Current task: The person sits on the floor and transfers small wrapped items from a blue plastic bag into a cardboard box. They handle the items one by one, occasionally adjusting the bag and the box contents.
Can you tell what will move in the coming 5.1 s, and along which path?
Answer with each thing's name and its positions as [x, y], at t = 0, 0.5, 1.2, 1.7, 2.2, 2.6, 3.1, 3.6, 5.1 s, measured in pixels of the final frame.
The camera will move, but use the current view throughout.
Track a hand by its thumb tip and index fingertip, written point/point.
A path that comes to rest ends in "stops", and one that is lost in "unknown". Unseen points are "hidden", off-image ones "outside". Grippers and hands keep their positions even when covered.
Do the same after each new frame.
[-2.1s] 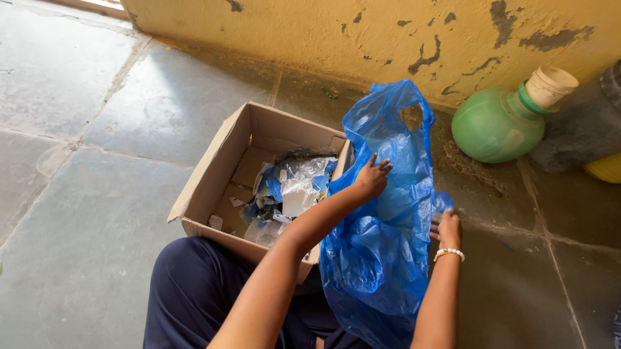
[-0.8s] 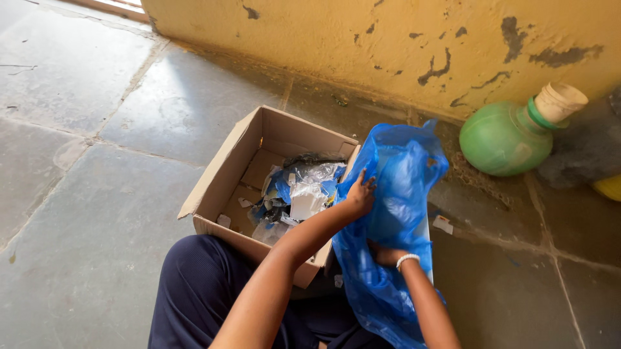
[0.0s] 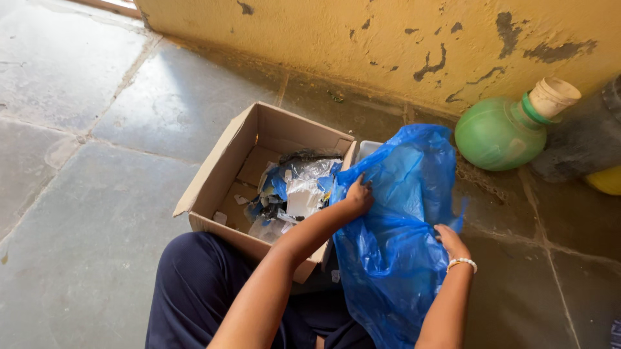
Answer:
blue plastic bag: [398, 228] [391, 235] [397, 219] [394, 223] [389, 233] [394, 240] [392, 240] [398, 230] [383, 252]
left hand: [369, 206]/[370, 200] [373, 206]/[370, 206] [355, 260]/[352, 247] [365, 241]/[360, 235] [364, 229]/[362, 217] [357, 216]/[353, 212] [369, 184]/[362, 181] [367, 171]/[364, 170] [298, 221]/[298, 202]
right hand: [434, 223]/[433, 227] [408, 219]/[409, 204] [358, 210]/[361, 193] [356, 190]/[353, 177] [422, 219]/[417, 207] [449, 223]/[446, 214] [393, 223]/[394, 212] [371, 240]/[369, 230] [278, 249]/[277, 245]

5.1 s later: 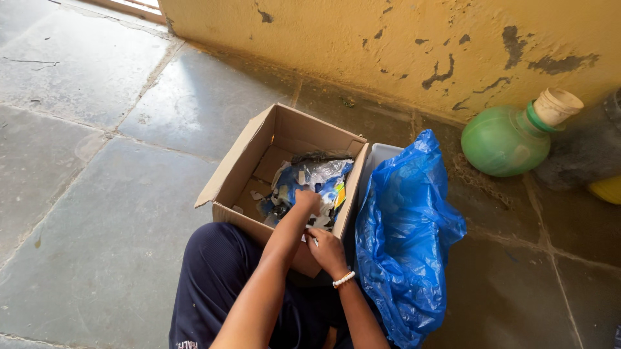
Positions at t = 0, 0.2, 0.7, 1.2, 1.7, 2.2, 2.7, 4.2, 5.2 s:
torn white and black foil wrapper: hidden hidden [316, 212] [324, 211] [406, 217] [389, 227] hidden hidden hidden
green and silver wrapper: hidden hidden hidden hidden [313, 233] [313, 233] [313, 233] [308, 224] [397, 253]
thin blue plastic strip: hidden hidden hidden hidden hidden hidden [305, 206] [301, 193] [295, 173]
left hand: [318, 216]/[319, 197] [318, 205]/[318, 201] [314, 206]/[313, 199] [302, 196]/[299, 196] [305, 200]/[299, 203] [307, 209]/[303, 207] [299, 204]/[297, 201] [306, 194]/[307, 192] [302, 171]/[305, 173]
right hand: [307, 235]/[305, 232] [310, 233]/[308, 229] [319, 216]/[331, 202] [347, 220]/[343, 214] [429, 240]/[424, 228] [388, 236]/[393, 229] [300, 227]/[303, 194] [301, 217]/[305, 205] [374, 202]/[384, 197]

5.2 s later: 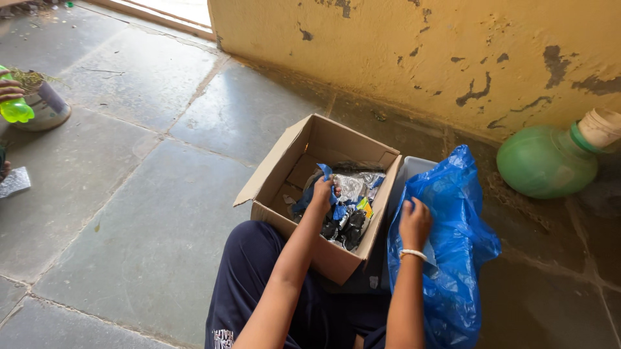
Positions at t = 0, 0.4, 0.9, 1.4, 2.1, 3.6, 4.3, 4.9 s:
green and silver wrapper: [428, 254] [425, 239] stops
clear and blue plastic scrap: hidden hidden hidden [368, 183] [442, 196] hidden hidden hidden
left hand: [333, 173]/[336, 175] [338, 186]/[343, 181] [329, 182]/[332, 182] [332, 183]/[336, 177] [332, 181]/[334, 187] [348, 197]/[347, 197] [351, 212]/[353, 176] [353, 218]/[359, 195]
right hand: [404, 203]/[414, 199] [348, 201]/[352, 192] [434, 207]/[432, 202] [366, 187]/[379, 178] [443, 204]/[442, 193] [429, 235]/[429, 234] [353, 209]/[356, 211] [353, 212]/[350, 215]

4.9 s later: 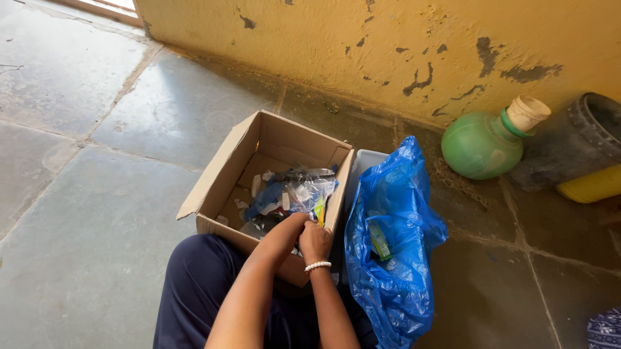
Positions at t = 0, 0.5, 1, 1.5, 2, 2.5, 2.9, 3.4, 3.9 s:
small clear wrapper: hidden hidden [305, 205] [383, 223] [383, 229] [383, 236] [383, 236] hidden hidden
crumpled black and white wrapper: hidden hidden [290, 222] [287, 213] [289, 220] [292, 221] [291, 208] [354, 212] [382, 241]
blue plastic scrap: hidden hidden [268, 184] [255, 187] [261, 188] [264, 188] [264, 192] [288, 199] [288, 198]
left hand: [308, 230]/[314, 204] [299, 215]/[306, 206] [281, 205]/[285, 197] [274, 200]/[276, 194] [279, 204]/[283, 198] [283, 205]/[286, 196] [275, 196]/[276, 195] stops
right hand: [307, 227]/[304, 229] [307, 224]/[310, 220] [304, 217]/[311, 210] [390, 228]/[390, 218] [359, 221]/[366, 212] [297, 222]/[303, 214] [307, 217]/[305, 209] [376, 221]/[375, 212] [382, 257]/[379, 256]

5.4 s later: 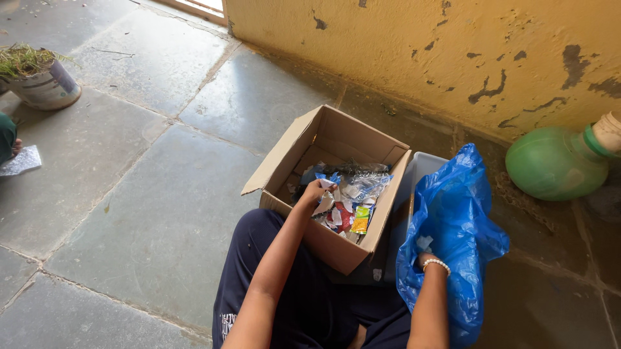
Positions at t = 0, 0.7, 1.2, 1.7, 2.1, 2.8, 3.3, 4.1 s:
blue plastic scrap: [330, 179] [342, 179] [424, 207] [427, 239] [429, 265] [429, 265] [429, 265] hidden
white paper scrap: [325, 198] [336, 193] [336, 189] [337, 193] [350, 211] [428, 235] hidden hidden
small crumpled white scrap: hidden hidden hidden hidden hidden hidden [336, 205] [427, 232]
left hand: [337, 186]/[334, 186] [345, 199]/[345, 192] [343, 195]/[339, 190] [343, 199]/[340, 194] [346, 216]/[346, 208] [342, 193]/[344, 188] [343, 193]/[345, 189] [334, 185]/[334, 177]
right hand: [427, 250]/[423, 245] [347, 188]/[350, 181] [436, 213]/[438, 205] [427, 244]/[427, 240] [362, 214]/[373, 202] [423, 230]/[437, 227] [327, 209]/[338, 201] [431, 239]/[433, 229]

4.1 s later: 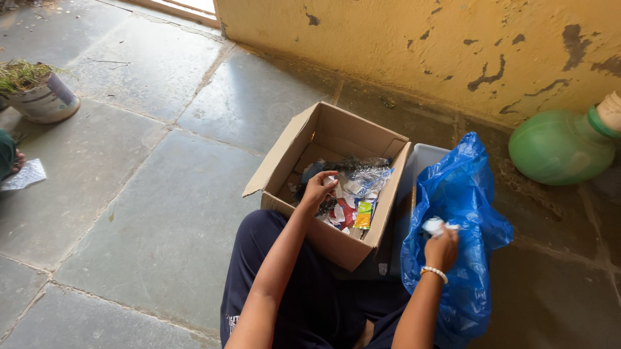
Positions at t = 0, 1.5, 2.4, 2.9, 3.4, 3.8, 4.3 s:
green and orange sachet: [363, 215] [363, 215] [363, 215] [366, 199] [369, 180] [362, 209] [398, 217]
bunch of blue, white and clear scraps: hidden [377, 182] [377, 182] [381, 194] [374, 153] [361, 176] [339, 178]
left hand: [339, 181]/[338, 174] [361, 208]/[359, 193] [387, 206]/[382, 169] [379, 220]/[387, 202] [374, 166]/[368, 157] [361, 191]/[352, 183] [348, 184]/[344, 184]
right hand: [439, 234]/[441, 223] [367, 221]/[364, 217] [368, 222]/[367, 224] [372, 221]/[370, 224] [366, 222]/[371, 210] [380, 200]/[374, 196] [407, 228]/[410, 216]

